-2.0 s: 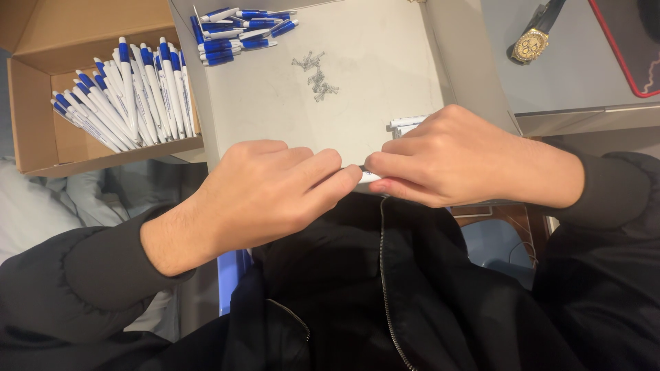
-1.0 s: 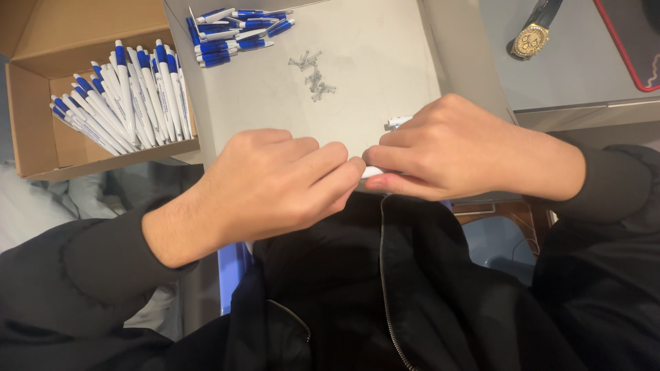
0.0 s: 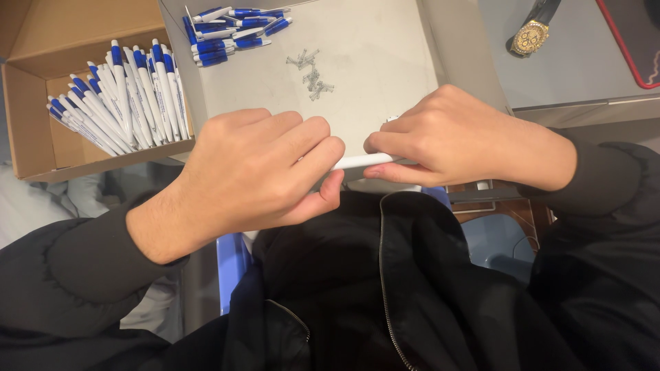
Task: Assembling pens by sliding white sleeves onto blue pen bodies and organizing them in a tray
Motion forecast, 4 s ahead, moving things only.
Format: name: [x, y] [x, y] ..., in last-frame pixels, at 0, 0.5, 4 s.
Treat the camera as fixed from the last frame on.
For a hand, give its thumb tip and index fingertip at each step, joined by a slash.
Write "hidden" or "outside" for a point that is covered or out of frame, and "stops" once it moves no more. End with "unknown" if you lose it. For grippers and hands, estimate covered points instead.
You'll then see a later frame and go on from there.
left hand: [338, 160]/[306, 162] [341, 150]/[301, 155] [296, 129]/[320, 135]
right hand: [372, 171]/[388, 152] [383, 152]/[401, 142] [395, 13]/[381, 23]

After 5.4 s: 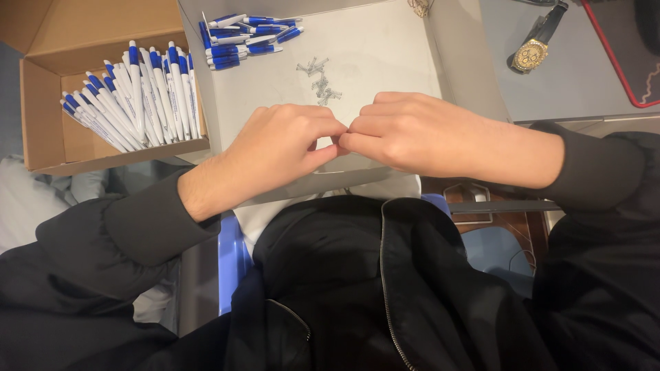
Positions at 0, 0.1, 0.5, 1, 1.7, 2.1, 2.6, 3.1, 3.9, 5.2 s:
left hand: [346, 145]/[334, 148] [342, 144]/[333, 149] [332, 146]/[331, 132] [229, 65]/[214, 76] [246, 59]/[247, 62] [257, 65]/[249, 66] [259, 68]/[259, 78] [257, 73]/[257, 84] [249, 80]/[239, 95] [272, 122]/[287, 103]
right hand: [370, 129]/[353, 142] [370, 130]/[351, 143] [368, 129]/[357, 143] [360, 122]/[365, 132] [374, 121]/[365, 135] [352, 125]/[350, 132] [348, 147]/[335, 140] [351, 138]/[346, 141] [370, 129]/[357, 129] [392, 168]/[386, 156]

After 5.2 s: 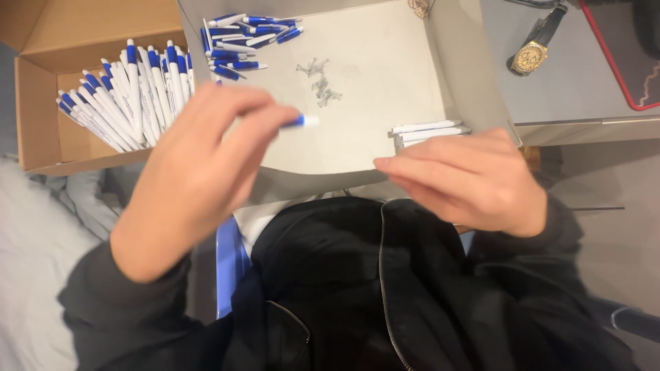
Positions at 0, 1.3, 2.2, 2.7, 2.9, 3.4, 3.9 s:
blue pen top with white clip: [297, 122] [359, 175] [364, 177] [364, 176] [364, 175] [363, 174] [359, 182]
left hand: [269, 126]/[284, 107] [345, 179]/[351, 171] [350, 184]/[354, 176] [351, 183]/[352, 175] [352, 183]/[353, 175] [351, 180]/[353, 172] [352, 185]/[356, 178]
right hand: [389, 172]/[383, 160] [369, 178]/[359, 165] [365, 185]/[354, 162] [367, 178]/[352, 162] [372, 174]/[352, 161] [366, 178]/[350, 157] [358, 195]/[347, 157]

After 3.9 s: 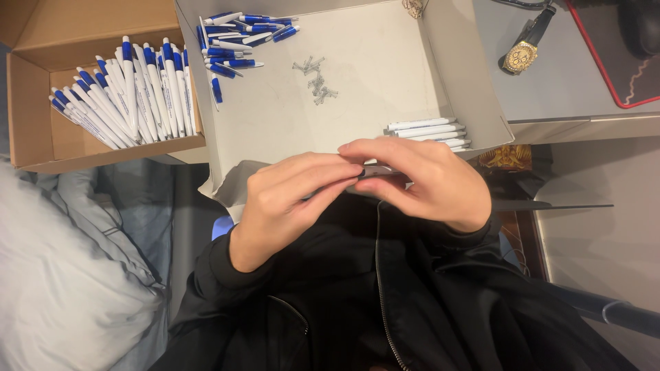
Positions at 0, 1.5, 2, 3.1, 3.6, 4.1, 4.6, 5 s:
white pen barrel: hidden [386, 170] [374, 156] [378, 166] [379, 170] [382, 173] [382, 172] [372, 153]
blue pen top with white clip: [359, 174] hidden [302, 165] [302, 175] [304, 179] [308, 184] [300, 177] [294, 171]
left hand: [352, 178]/[355, 170] [350, 180]/[354, 170] [325, 163]/[316, 156] [328, 177]/[317, 164] [332, 180]/[321, 168] [336, 185]/[326, 172] [337, 182]/[327, 171] [318, 168]/[307, 159]
right hand: [358, 188]/[347, 150] [359, 174]/[354, 154] [382, 165]/[380, 146] [408, 169]/[388, 161] [416, 173]/[399, 169] [422, 173]/[422, 191] [427, 167]/[407, 179] [408, 140]/[413, 133]

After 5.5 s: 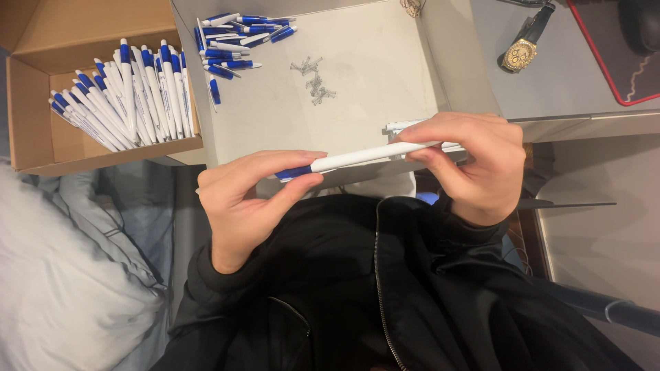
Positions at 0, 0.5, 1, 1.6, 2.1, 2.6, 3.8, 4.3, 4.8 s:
white pen barrel: [371, 155] [373, 156] [375, 162] [376, 166] [371, 158] [372, 160] [377, 166] [376, 169] [373, 158]
right hand: [406, 143]/[410, 133] [413, 150]/[406, 142] [422, 155]/[411, 170] [439, 157]/[423, 180] [405, 137]/[407, 138] [405, 153]/[400, 140] [418, 163]/[405, 163] [427, 162]/[418, 180] [398, 166]/[408, 134]

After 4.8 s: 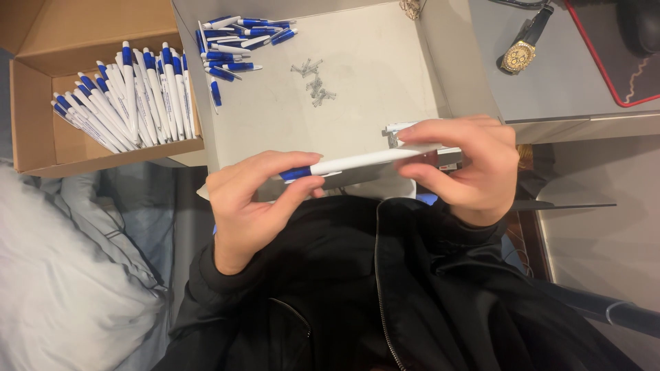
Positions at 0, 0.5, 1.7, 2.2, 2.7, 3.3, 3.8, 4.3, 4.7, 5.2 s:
white pen barrel: [372, 159] [371, 160] [373, 165] [326, 160] [138, 152] [105, 94] [94, 101] [90, 112] [87, 102] [89, 119]
blue pen top with white clip: [295, 173] [294, 178] [292, 173] [233, 170] [29, 152] [78, 49] [78, 52] [84, 72] [81, 74] [69, 88]
left hand: [318, 171]/[314, 159] [318, 178]/[312, 158] [321, 173]/[313, 160] [281, 170]/[247, 157] [65, 149]/[54, 140] [90, 81]/[82, 48] [93, 89]/[74, 59] [74, 98]/[70, 90] [87, 101]/[76, 94] [86, 100]/[66, 94]
right hand: [398, 167]/[408, 135] [398, 149]/[405, 141] [413, 167]/[404, 162] [459, 169]/[438, 145] [515, 319]/[429, 309] [444, 239]/[425, 288] [449, 309]/[419, 302] [474, 232]/[419, 283] [447, 301]/[440, 272] [399, 120]/[421, 114]

